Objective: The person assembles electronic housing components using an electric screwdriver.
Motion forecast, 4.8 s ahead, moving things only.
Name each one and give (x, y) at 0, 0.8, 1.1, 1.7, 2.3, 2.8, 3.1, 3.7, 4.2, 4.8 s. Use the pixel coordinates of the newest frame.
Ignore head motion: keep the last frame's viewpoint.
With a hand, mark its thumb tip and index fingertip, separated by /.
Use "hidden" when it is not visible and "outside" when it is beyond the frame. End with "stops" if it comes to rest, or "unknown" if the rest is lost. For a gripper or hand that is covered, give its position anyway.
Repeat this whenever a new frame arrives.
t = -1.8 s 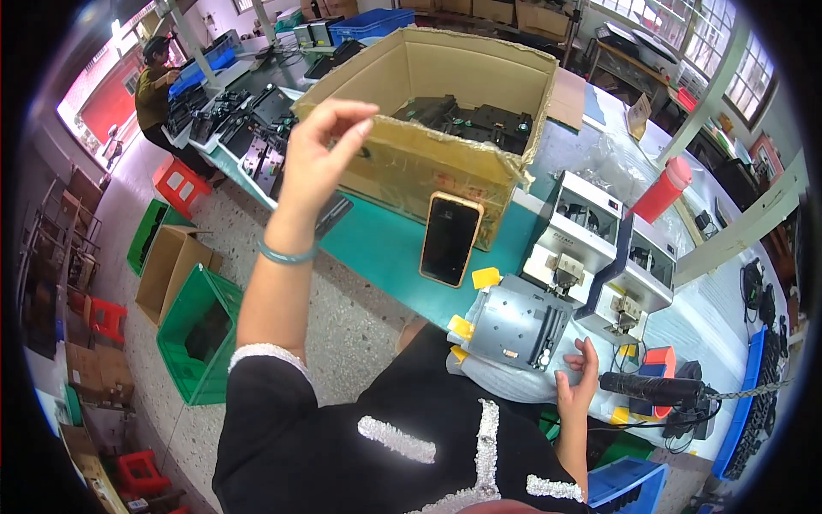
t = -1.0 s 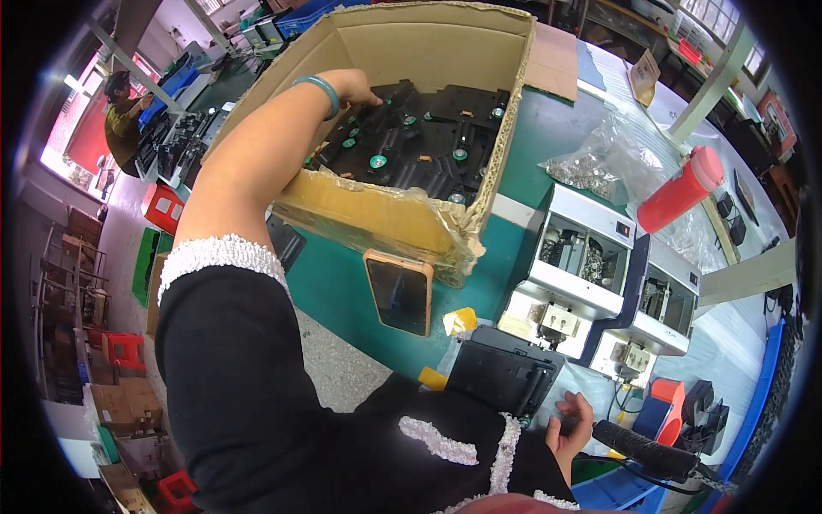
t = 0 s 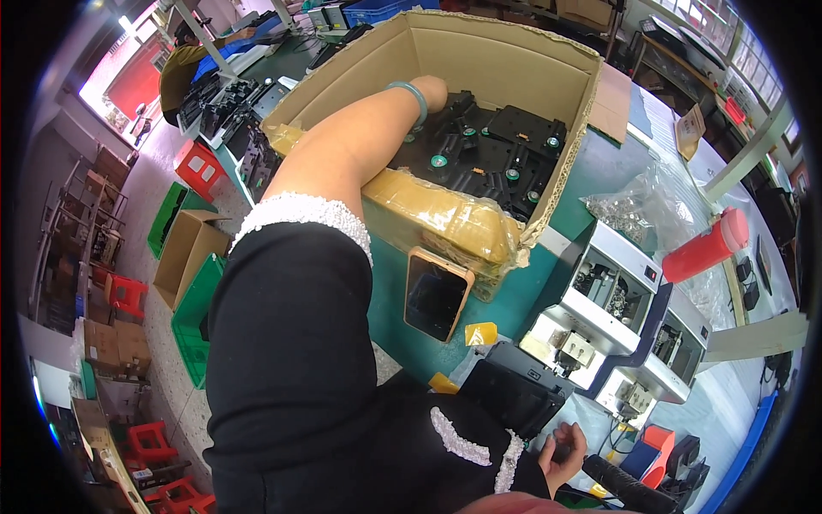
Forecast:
black housing plate with roller: hidden hidden hidden hidden (449, 103) (493, 154) (584, 296) (539, 477) (422, 400) (351, 280)
left hand: (433, 104)/(441, 98) (439, 105)/(434, 95) (442, 105)/(432, 95) (443, 105)/(442, 92) (465, 87)/(474, 71) (521, 98)/(567, 70) (501, 332)/(581, 304) (465, 492)/(483, 496) (381, 440)/(395, 444) (341, 319)/(352, 315)
right hand: (549, 440)/(574, 426) (547, 439)/(568, 428) (545, 439)/(565, 429) (545, 439)/(562, 431) (543, 433)/(561, 424) (556, 431)/(573, 417) (559, 430)/(573, 416) (563, 484)/(558, 463) (494, 443)/(489, 417) (552, 434)/(579, 412)

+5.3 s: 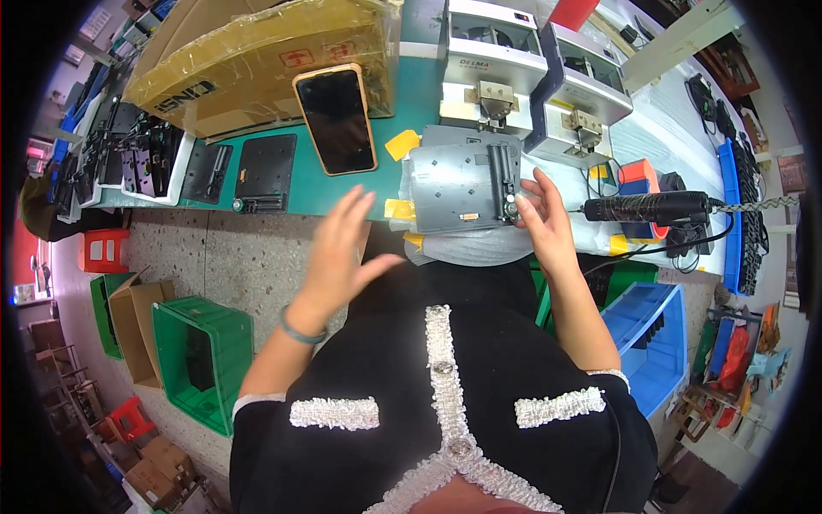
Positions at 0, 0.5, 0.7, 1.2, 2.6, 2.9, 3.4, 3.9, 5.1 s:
stack of black housing plates: (464, 184) (469, 183) (468, 185) (469, 189) (491, 171) (498, 169) (491, 171) (474, 188) (660, 325)
left hand: (388, 254)/(367, 195) (445, 195)/(410, 147) (446, 189)/(412, 145) (442, 202)/(427, 164) (483, 215)/(442, 130) (488, 216)/(434, 126) (476, 204)/(448, 150) (457, 213)/(440, 159) (589, 322)/(624, 252)
right hand: (514, 201)/(534, 173) (506, 180)/(518, 165) (494, 178)/(501, 162) (499, 187)/(500, 168) (495, 216)/(541, 130) (538, 211)/(551, 131) (494, 211)/(543, 134) (506, 234)/(570, 150) (642, 350)/(675, 304)

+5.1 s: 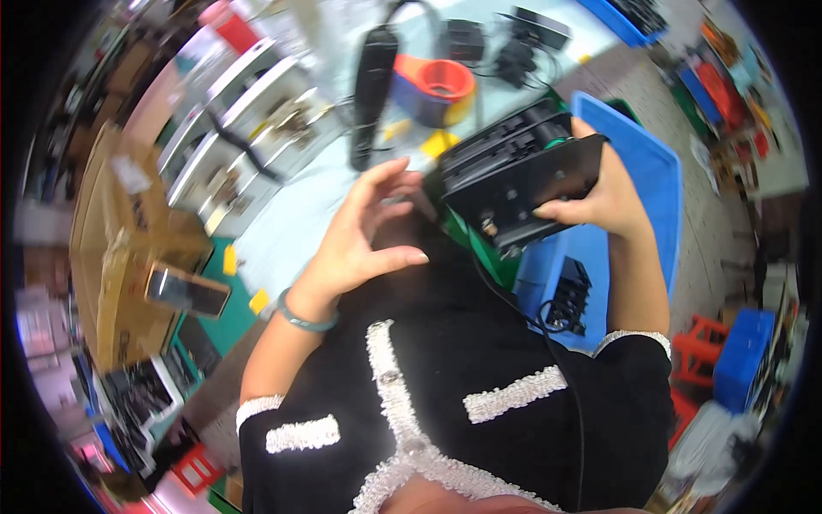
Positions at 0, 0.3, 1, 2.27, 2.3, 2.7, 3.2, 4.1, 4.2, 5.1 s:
stack of black housing plates: (520, 177) (321, 240) (330, 240) (318, 309) (318, 311) (327, 320) (503, 211) (580, 196) (580, 192) (587, 194)
left hand: (424, 261)/(404, 162) (325, 288)/(313, 224) (330, 272)/(300, 217) (308, 330)/(300, 295) (308, 331)/(300, 297) (335, 355)/(303, 311) (313, 293)/(289, 213) (301, 261)/(294, 233) (308, 259)/(301, 232) (320, 255)/(321, 235)
right hand: (543, 215)/(542, 129) (345, 260)/(332, 196) (342, 266)/(356, 193) (306, 265)/(294, 242) (300, 280)/(287, 248) (344, 333)/(297, 295) (547, 239)/(546, 140) (576, 212)/(580, 177) (579, 205)/(584, 167) (579, 194)/(616, 186)

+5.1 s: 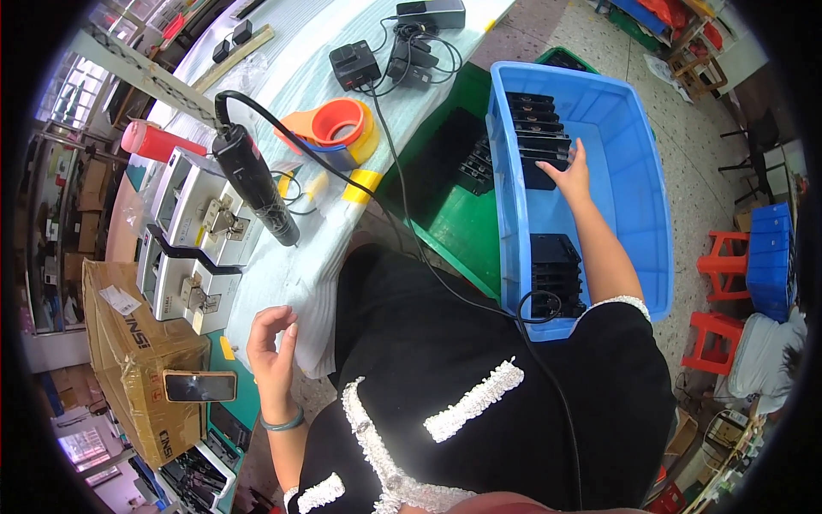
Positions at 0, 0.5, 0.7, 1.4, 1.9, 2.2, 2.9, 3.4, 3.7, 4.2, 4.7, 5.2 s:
black housing plate with roller: (230, 425) (230, 425) (230, 425) (230, 425) (230, 425) (230, 425) (230, 425) (230, 425) (238, 435) (248, 433) (270, 329) (267, 324)
left hand: (292, 328)/(286, 311) (292, 327)/(286, 311) (291, 327)/(284, 311) (287, 331)/(280, 316) (296, 329)/(289, 314) (300, 330)/(293, 314) (255, 362)/(248, 357) (243, 441)/(256, 443) (253, 440)/(258, 443) (268, 446)/(251, 436) (262, 337)/(252, 322) (256, 311)/(248, 308)
right hand: (538, 164)/(575, 139) (540, 172)/(567, 136) (540, 176)/(552, 140) (528, 180)/(533, 145) (531, 188)/(530, 159) (536, 178)/(527, 139) (565, 76)/(572, 56) (355, 229)/(346, 228) (352, 255)/(340, 257) (340, 253)/(334, 247) (330, 245)/(326, 240) (305, 172)/(301, 133)

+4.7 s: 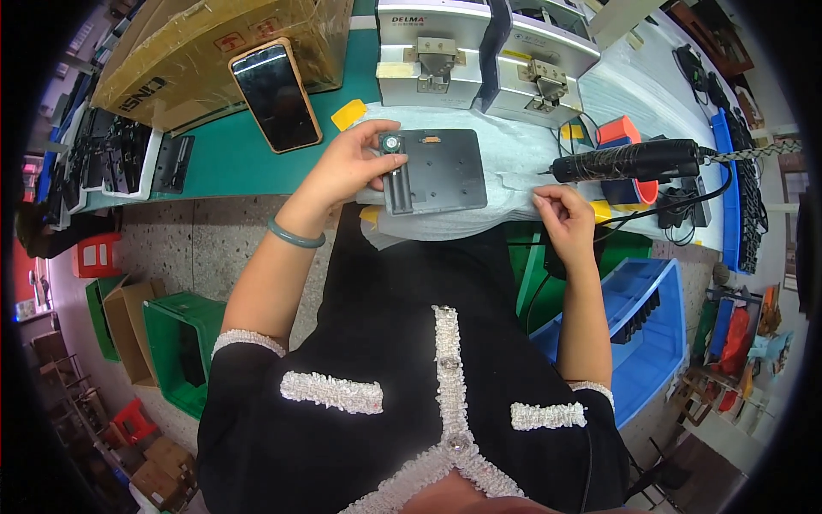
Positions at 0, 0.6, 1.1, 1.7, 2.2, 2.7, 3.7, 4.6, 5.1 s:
black housing plate with roller: (434, 171) (442, 166) (451, 169) (452, 168) (445, 170) (445, 175) (448, 172) (442, 168) (441, 171)
black electric screwdriver: (625, 162) (625, 162) (658, 70) (636, 53) (614, 67) (514, 64) (646, 74) (615, 55) (488, 52)
left hand: (405, 159)/(402, 133) (437, 141)/(435, 129) (433, 149)/(431, 144) (434, 149)/(432, 145) (438, 148)/(436, 143) (438, 149)/(437, 143) (434, 149)/(432, 144) (421, 158)/(419, 121) (421, 164)/(417, 117)
right hand: (537, 201)/(539, 194) (620, 176)/(636, 156) (701, 103)/(665, 35) (675, 70)/(632, 18) (652, 83)/(613, 30) (536, 94)/(502, 41) (693, 96)/(644, 37) (647, 59)/(609, 24) (507, 72)/(474, 32)

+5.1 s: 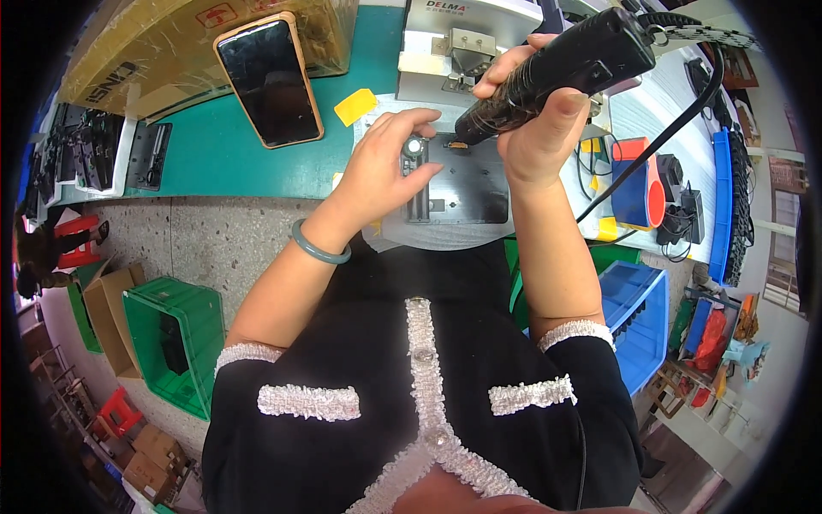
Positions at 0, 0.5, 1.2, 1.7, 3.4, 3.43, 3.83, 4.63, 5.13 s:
black electric screwdriver: (555, 75) (534, 69) (633, 138) (636, 128) (511, 43) (510, 43) (500, 42) (499, 47) (510, 38)
left hand: (434, 168)/(434, 116) (436, 169)/(435, 116) (400, 167)/(397, 125) (409, 153)/(409, 141) (415, 154)/(407, 137) (416, 155)/(407, 138) (414, 153)/(407, 135) (413, 156)/(407, 138) (418, 149)/(411, 132)
right hand: (582, 111)/(527, 36) (533, 111)/(497, 42) (687, 181)/(640, 91) (692, 149)/(640, 84) (564, 64)/(487, 7) (561, 62)/(486, 7) (542, 60)/(474, 11) (552, 75)/(471, 13) (565, 61)/(485, 2)

